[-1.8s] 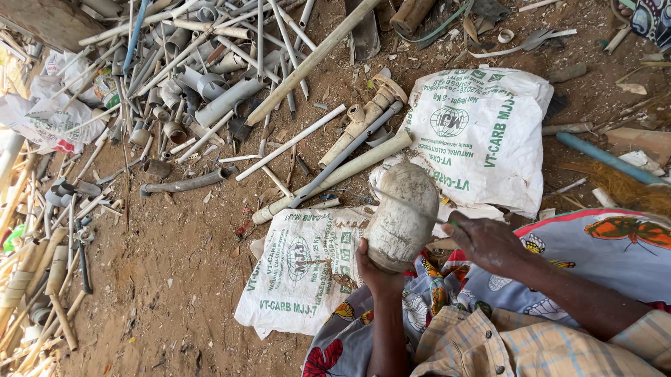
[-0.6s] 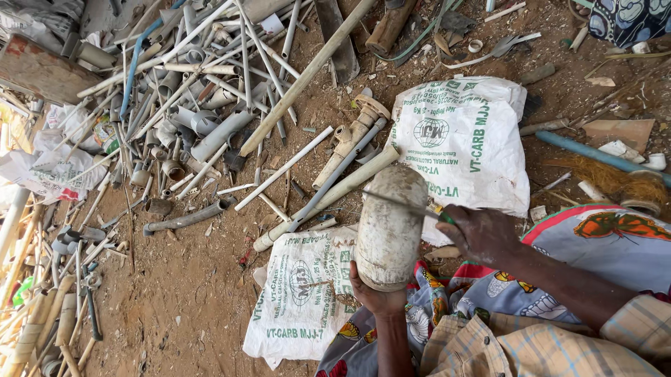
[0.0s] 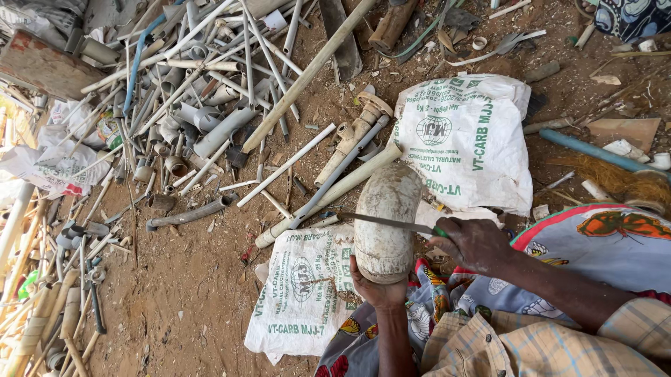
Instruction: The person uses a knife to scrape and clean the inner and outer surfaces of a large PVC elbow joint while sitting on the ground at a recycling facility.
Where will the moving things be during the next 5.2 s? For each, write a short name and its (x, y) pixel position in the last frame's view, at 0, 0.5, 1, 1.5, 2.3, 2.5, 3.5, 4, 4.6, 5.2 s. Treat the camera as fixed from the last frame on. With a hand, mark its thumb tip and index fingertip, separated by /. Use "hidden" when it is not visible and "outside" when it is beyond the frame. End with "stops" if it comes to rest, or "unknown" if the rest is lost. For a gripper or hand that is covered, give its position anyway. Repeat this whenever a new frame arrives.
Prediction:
dirty white PVC elbow joint: (387, 223) (387, 224) (394, 228) (395, 227) (405, 229) (407, 229) (407, 254) (416, 254) (392, 227) (398, 231)
knife with green and red handle: (413, 227) (427, 211) (432, 182) (439, 196) (444, 198) (445, 200) (432, 226) (434, 216) (421, 230) (425, 229)
left hand: (352, 261)/(368, 236) (346, 262)/(363, 237) (347, 265)/(363, 241) (353, 263)/(366, 239) (375, 265)/(384, 256) (378, 264)/(381, 255) (423, 279)/(410, 273) (420, 276)/(410, 266) (404, 258)/(404, 256) (397, 258)/(397, 259)
right hand: (432, 242)/(444, 230) (444, 222)/(448, 217) (447, 195)/(454, 195) (445, 208)/(452, 200) (445, 210)/(453, 204) (445, 209)/(454, 203) (434, 236)/(444, 224) (438, 224)/(448, 215) (434, 242)/(447, 234) (435, 238)/(446, 228)

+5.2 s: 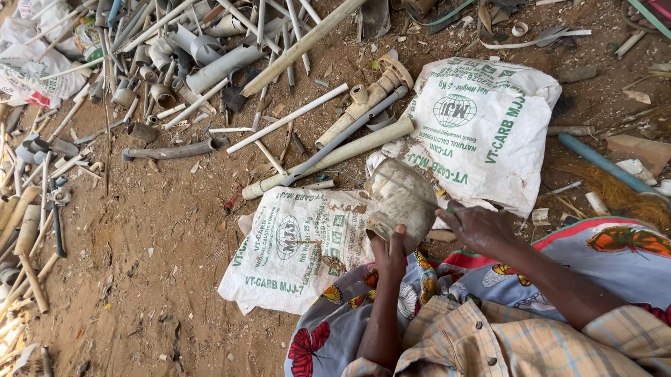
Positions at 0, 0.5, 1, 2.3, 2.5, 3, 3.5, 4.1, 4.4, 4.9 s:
dirty white PVC elbow joint: (402, 203) (393, 202) (394, 209) (395, 223) (408, 225) (403, 218) (402, 215) (408, 216) (397, 217) (399, 210)
knife with green and red handle: (432, 204) (417, 226) (416, 214) (433, 221) (434, 218) (418, 241) (427, 230) (440, 207) (428, 247) (420, 224)
left hand: (396, 229)/(394, 231) (353, 231)/(370, 209) (357, 234)/(375, 211) (368, 219)/(386, 215) (378, 220)/(396, 218) (362, 233)/(377, 221) (366, 231)/(378, 221) (366, 235)/(380, 220) (370, 234)/(384, 221) (374, 233)/(386, 221)
right hand: (442, 215)/(453, 207) (433, 240)/(440, 225) (429, 227)/(440, 218) (429, 227)/(440, 222) (435, 223)/(447, 214) (435, 254)/(445, 237) (441, 251)/(449, 241) (452, 230)/(462, 232) (432, 254)/(440, 242) (434, 243)/(445, 232)

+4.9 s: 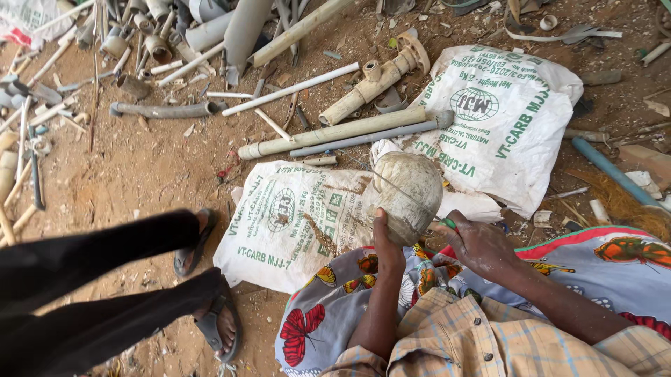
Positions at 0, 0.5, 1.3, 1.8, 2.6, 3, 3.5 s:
dirty white PVC elbow joint: (406, 196) (411, 200) (406, 203) (407, 205) (412, 208) (434, 240) (437, 227)
knife with green and red handle: (428, 212) (438, 211) (432, 219) (449, 206) (470, 193) (494, 185) (508, 181)
left hand: (378, 215)/(390, 206) (373, 216)/(385, 206) (365, 215)/(380, 204) (367, 219)/(380, 210) (373, 215)/(390, 207) (422, 220)/(431, 220) (419, 224)/(425, 226)
right hand: (441, 231)/(452, 222) (455, 222)/(468, 250) (454, 235)/(459, 255) (461, 218)/(464, 238) (479, 207)/(477, 218) (507, 202)/(486, 217) (509, 198)/(489, 199)

